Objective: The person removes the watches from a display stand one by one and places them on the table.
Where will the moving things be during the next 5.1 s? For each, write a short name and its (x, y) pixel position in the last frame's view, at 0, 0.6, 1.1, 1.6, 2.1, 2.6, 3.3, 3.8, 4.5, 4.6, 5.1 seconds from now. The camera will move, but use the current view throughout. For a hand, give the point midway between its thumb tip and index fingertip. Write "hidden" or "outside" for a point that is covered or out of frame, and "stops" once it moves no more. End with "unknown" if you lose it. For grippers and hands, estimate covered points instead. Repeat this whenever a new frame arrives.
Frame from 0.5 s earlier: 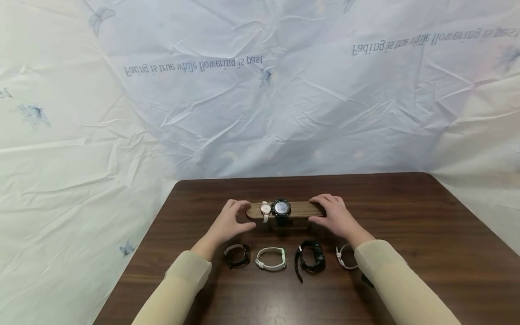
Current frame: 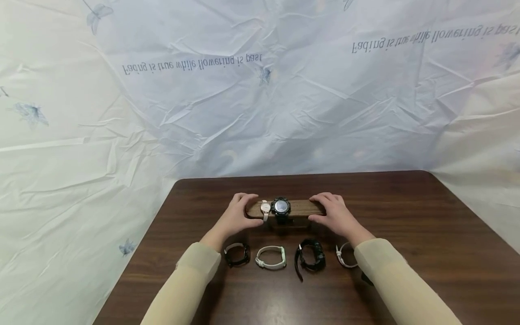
rose gold watch with white strap: (266, 209) (266, 209) (265, 208) (256, 208) (253, 208) (250, 207) (251, 208) (248, 208) (251, 209) (251, 210) (245, 211)
left hand: (262, 210) (271, 211) (270, 211) (261, 211) (258, 211) (254, 209) (254, 211) (252, 211) (254, 213) (253, 213) (247, 215)

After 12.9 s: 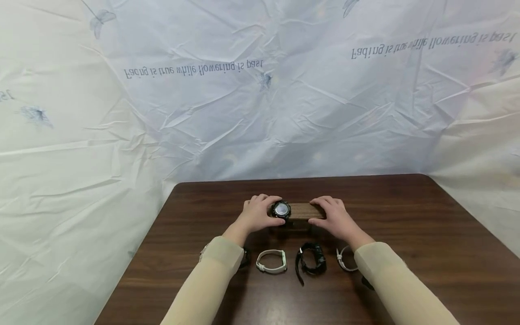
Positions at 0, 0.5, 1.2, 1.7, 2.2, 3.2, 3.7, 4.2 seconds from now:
large black round-faced sports watch: (281, 209) (281, 211) (275, 215) (267, 215) (264, 217) (259, 217) (256, 215) (253, 217)
left hand: (285, 211) (285, 212) (279, 216) (271, 216) (268, 219) (261, 219) (259, 217) (255, 218)

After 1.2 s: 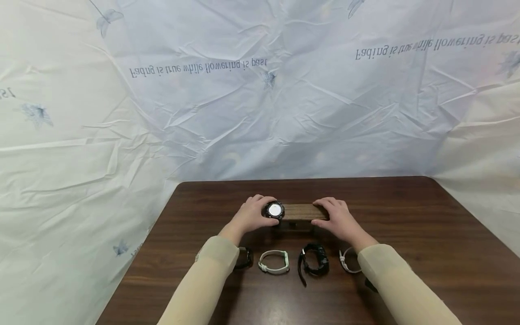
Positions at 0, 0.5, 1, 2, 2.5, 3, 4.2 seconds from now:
large black round-faced sports watch: (275, 210) (267, 210) (264, 212) (259, 211) (256, 210) (253, 211) (225, 216)
left hand: (279, 212) (271, 212) (268, 215) (262, 214) (259, 212) (256, 213) (229, 217)

